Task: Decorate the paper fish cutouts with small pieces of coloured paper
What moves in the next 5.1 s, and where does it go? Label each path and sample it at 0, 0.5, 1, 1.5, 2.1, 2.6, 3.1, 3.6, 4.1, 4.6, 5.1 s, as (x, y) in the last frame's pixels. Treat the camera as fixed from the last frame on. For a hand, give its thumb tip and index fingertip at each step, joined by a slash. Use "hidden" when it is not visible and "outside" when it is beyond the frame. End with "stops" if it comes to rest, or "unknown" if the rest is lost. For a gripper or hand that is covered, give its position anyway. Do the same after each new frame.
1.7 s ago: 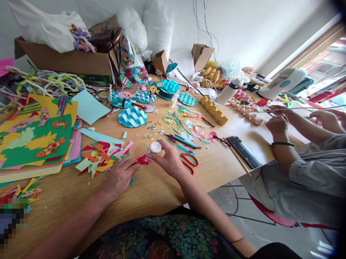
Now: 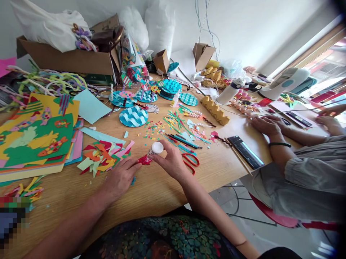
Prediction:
small white glue bottle: (156, 150) (154, 154) (153, 154) (149, 150) (150, 149) (148, 149) (155, 147) (160, 146) (155, 148) (152, 152) (158, 150)
right hand: (148, 156)/(153, 150) (146, 161)/(152, 153) (146, 161)/(152, 153) (142, 156)/(147, 150) (143, 155)/(148, 150) (143, 155)/(146, 149) (147, 153)/(152, 147) (154, 151)/(158, 147) (150, 153)/(154, 148) (146, 159)/(152, 153) (151, 157)/(156, 150)

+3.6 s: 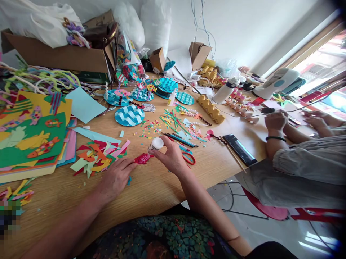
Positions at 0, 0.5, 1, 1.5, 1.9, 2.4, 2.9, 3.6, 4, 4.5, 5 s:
small white glue bottle: (156, 145) (151, 147) (148, 151) (154, 149) (150, 150) (144, 153) (147, 148) (145, 147) (150, 146) (148, 147) (147, 147)
right hand: (150, 151)/(155, 146) (146, 153)/(150, 147) (142, 159)/(148, 152) (147, 156)/(152, 150) (143, 159)/(149, 152) (138, 161)/(143, 153) (140, 156)/(145, 150) (139, 154)/(144, 147) (144, 152)/(149, 146) (143, 154)/(148, 148) (141, 153)/(146, 148)

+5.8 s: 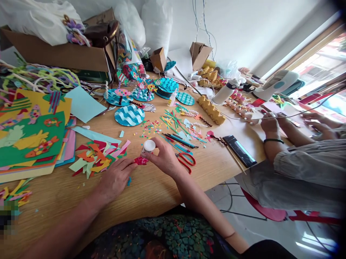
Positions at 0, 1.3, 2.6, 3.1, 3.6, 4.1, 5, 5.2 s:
small white glue bottle: (148, 147) (150, 150) (149, 150) (143, 150) (157, 145) (159, 142) (139, 144) (140, 139)
left hand: (130, 169)/(137, 165) (131, 169)/(137, 165) (130, 169)/(138, 166) (130, 169)/(138, 165) (129, 169)/(137, 165) (130, 169)/(137, 165) (141, 153)/(140, 142) (142, 144)/(141, 136)
right hand: (143, 154)/(148, 148) (143, 158)/(148, 151) (144, 157)/(148, 150) (138, 156)/(142, 150) (151, 151)/(157, 145) (155, 146)/(158, 140) (154, 141)/(153, 141) (146, 150)/(144, 144)

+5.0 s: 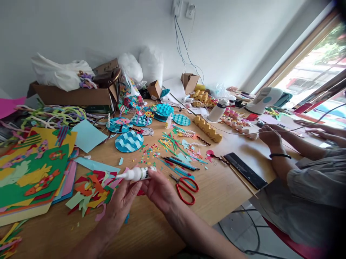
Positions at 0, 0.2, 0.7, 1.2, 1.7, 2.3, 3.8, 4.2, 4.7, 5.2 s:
small white glue bottle: (135, 174) (136, 169) (159, 130) (160, 126) stops
left hand: (138, 183)/(138, 170) (139, 174)/(138, 164) (136, 180)/(140, 172) (137, 190)/(140, 192) (130, 196)/(136, 192) (121, 192)/(127, 191) (121, 185)/(126, 182) (126, 186)/(131, 186) (129, 187)/(134, 187) (124, 188)/(131, 187)
right hand: (150, 170)/(150, 169) (142, 181)/(141, 174) (153, 143)/(155, 136) (157, 134)/(160, 130) (170, 138)/(172, 135) (161, 170)/(160, 170) (170, 175)/(166, 178) (165, 172)/(160, 175) (163, 160)/(161, 162) (151, 153)/(150, 154)

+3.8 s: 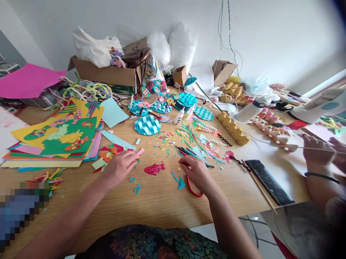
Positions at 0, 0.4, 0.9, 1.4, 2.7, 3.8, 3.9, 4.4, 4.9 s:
tiny coloured paper piece: hidden hidden hidden hidden hidden (162, 147) (161, 148) (160, 151) (152, 162)
left hand: (137, 160)/(141, 159) (141, 163)/(145, 164) (143, 164)/(147, 166) (139, 164)/(145, 164) (152, 154)/(154, 153) (161, 150)/(159, 153) (161, 150)/(159, 153) (160, 153)/(159, 154) (141, 173)/(148, 174)
right hand: (183, 164)/(178, 165) (178, 160)/(173, 161) (178, 148)/(175, 150) (166, 140)/(165, 140) (171, 147)/(172, 148) (165, 151)/(164, 151) (164, 151)/(163, 152) (162, 153)/(162, 155) (155, 163)/(153, 165)

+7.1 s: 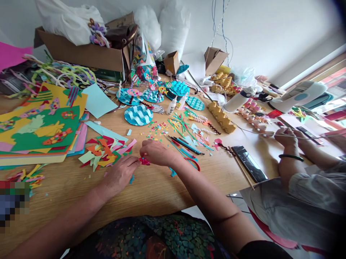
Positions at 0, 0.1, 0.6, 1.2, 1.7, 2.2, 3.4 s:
right hand: (145, 155)/(143, 158) (144, 156)/(142, 158) (145, 154)/(143, 157) (177, 145)/(174, 147) (166, 132)/(163, 132) (164, 129)/(162, 128) (166, 128)/(165, 128)

